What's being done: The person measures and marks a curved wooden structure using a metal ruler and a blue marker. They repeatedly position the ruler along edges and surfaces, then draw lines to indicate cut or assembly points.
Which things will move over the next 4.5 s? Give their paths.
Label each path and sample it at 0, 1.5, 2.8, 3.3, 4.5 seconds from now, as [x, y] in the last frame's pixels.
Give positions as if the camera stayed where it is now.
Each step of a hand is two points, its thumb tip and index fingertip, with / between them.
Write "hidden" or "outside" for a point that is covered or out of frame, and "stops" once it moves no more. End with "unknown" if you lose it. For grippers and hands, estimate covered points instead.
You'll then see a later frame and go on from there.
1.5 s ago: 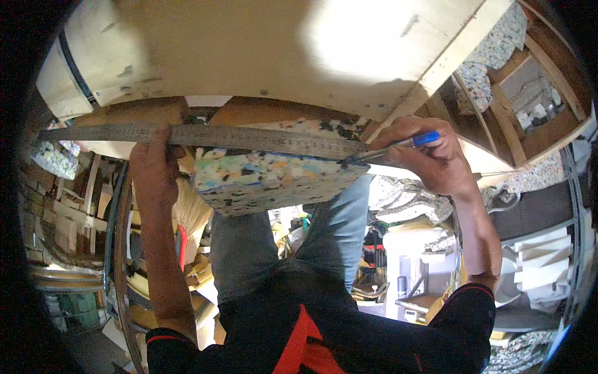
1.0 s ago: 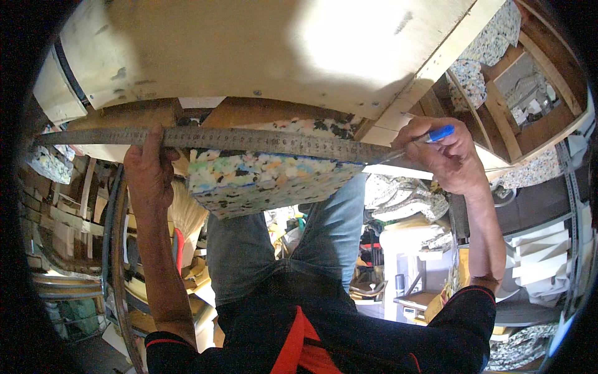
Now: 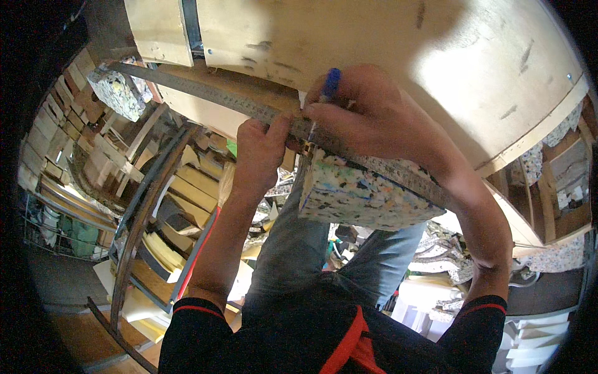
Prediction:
long metal ruler: [266, 113] [305, 84] [210, 104] [218, 103] [212, 106]
blue marker: [322, 105] [465, 290] [302, 228] [295, 204] [305, 203]
left hand: [288, 120]/[291, 135] [279, 59]/[292, 79] [209, 103]/[229, 110] [212, 104]/[230, 124] [213, 110]/[226, 115]
right hand: [315, 113]/[320, 112] [465, 291]/[468, 282] [315, 210]/[304, 204] [313, 190]/[299, 175] [324, 183]/[314, 171]

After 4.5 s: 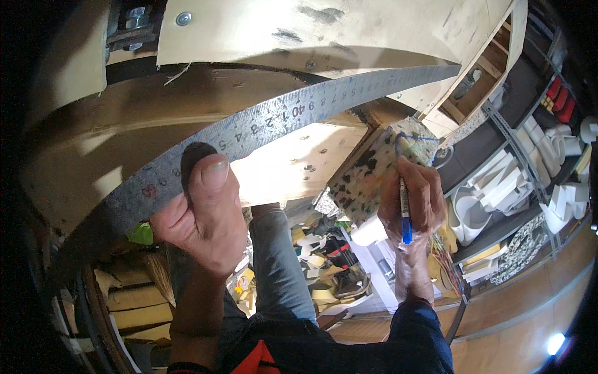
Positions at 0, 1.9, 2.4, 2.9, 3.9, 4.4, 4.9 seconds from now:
long metal ruler: [187, 161] hidden hidden [330, 168] [394, 156] [193, 128] [203, 80]
blue marker: [405, 196] [376, 222] [379, 221] [380, 226] hidden hidden [309, 202]
right hand: [398, 171]/[401, 163] [363, 210]/[358, 203] [363, 211]/[361, 202] [362, 210]/[359, 204] [260, 284]/[248, 282] [248, 299]/[236, 299] [300, 209]/[303, 210]

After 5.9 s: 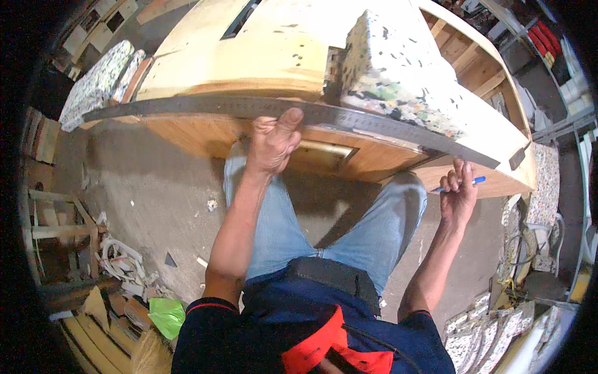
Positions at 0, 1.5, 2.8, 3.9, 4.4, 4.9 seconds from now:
long metal ruler: [280, 108] [296, 104] [314, 102] [321, 91] [354, 100] [349, 99]
blue marker: [458, 185] [384, 136] [462, 184] [458, 166] [460, 170] [457, 176]
left hand: [296, 107]/[299, 115] [329, 114]/[341, 123] [330, 104]/[332, 124] [348, 98]/[347, 104] [337, 98]/[339, 108] [333, 97]/[336, 107]
right hand: [469, 165]/[466, 162] [382, 137]/[379, 115] [463, 157]/[464, 151] [462, 141]/[461, 143] [463, 146]/[460, 149] [463, 156]/[460, 151]

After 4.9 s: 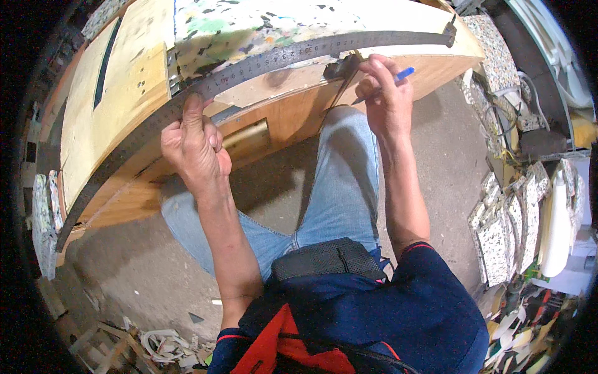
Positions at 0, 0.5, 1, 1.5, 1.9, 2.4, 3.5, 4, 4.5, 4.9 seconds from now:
long metal ruler: [210, 86] [191, 94] [179, 110] [178, 111] [184, 108] [202, 96] [204, 94] [202, 95] [206, 95] [189, 108]
blue marker: [384, 86] [375, 99] [249, 102] [250, 98] [297, 88] [325, 73] [398, 73] [383, 71] [246, 121] [245, 112]
left hand: [191, 98]/[204, 102] [199, 96]/[211, 107] [205, 91]/[210, 92] [207, 89]/[209, 87] [206, 91]/[208, 90] [203, 98]/[210, 115] [198, 97]/[208, 116] [199, 96]/[212, 118] [204, 97]/[208, 115] [209, 95]/[213, 97]
right hand: [378, 61]/[372, 58] [398, 83]/[372, 73] [254, 120]/[233, 93] [258, 112]/[237, 88] [295, 101]/[277, 79] [322, 83]/[315, 61] [392, 73]/[396, 53] [376, 73]/[376, 48] [256, 128]/[235, 99] [249, 123]/[232, 100]

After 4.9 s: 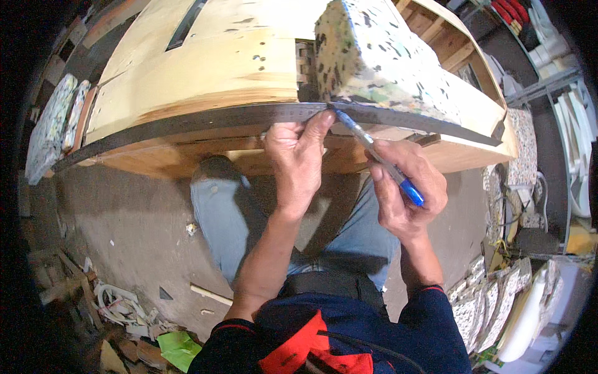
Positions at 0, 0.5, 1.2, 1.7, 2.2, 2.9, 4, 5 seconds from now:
long metal ruler: [299, 112] [296, 115] [317, 114] [320, 109] [321, 108] [294, 134] [320, 74] [330, 82]
blue marker: [377, 156] [415, 148] [399, 143] [485, 158] [468, 163] [424, 215] [360, 212] [362, 235]
left hand: [326, 113]/[326, 115] [331, 114]/[328, 112] [322, 113]/[322, 120] [318, 112]/[314, 124] [318, 108]/[311, 129] [310, 139]/[309, 141] [309, 25]/[297, 1] [322, 51]/[332, 11]
right hand: [369, 164]/[378, 144] [412, 156]/[414, 139] [394, 153]/[398, 132] [486, 162]/[485, 151] [464, 164]/[471, 155] [412, 195]/[418, 172] [337, 209]/[344, 202] [334, 222]/[342, 220]

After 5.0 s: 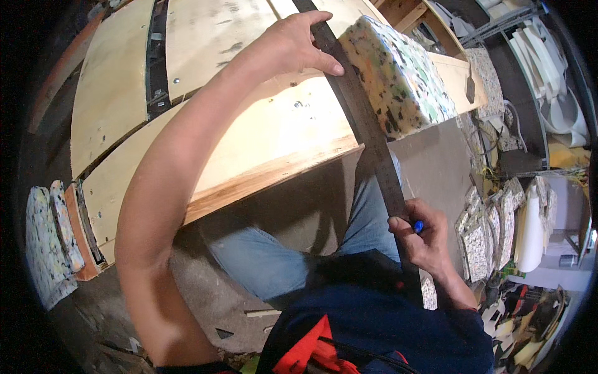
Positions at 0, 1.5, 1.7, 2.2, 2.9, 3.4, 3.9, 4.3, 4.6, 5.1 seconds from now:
long metal ruler: [360, 108] [376, 110] [374, 106] [382, 113] [387, 115] [383, 116] [377, 112] [380, 107] stops
blue marker: [417, 225] [375, 50] [361, 46] [378, 63] [414, 182] [400, 101] [372, 93] [350, 41] [325, 26] [345, 41]
left hand: [339, 73]/[327, 21] [340, 68]/[327, 23] [340, 68]/[329, 22] [339, 66]/[329, 22] [342, 67]/[331, 15] [342, 70]/[331, 25] [341, 71]/[328, 30] [344, 68]/[332, 28] [348, 67]/[341, 25] [346, 66]/[333, 32]
right hand: [394, 222]/[397, 219] [384, 58]/[368, 39] [363, 50]/[354, 38] [382, 66]/[367, 53] [419, 195]/[405, 174] [396, 100]/[399, 97] [358, 91]/[380, 96] [337, 37]/[350, 35] [311, 4]/[332, 8] [341, 49]/[339, 36]

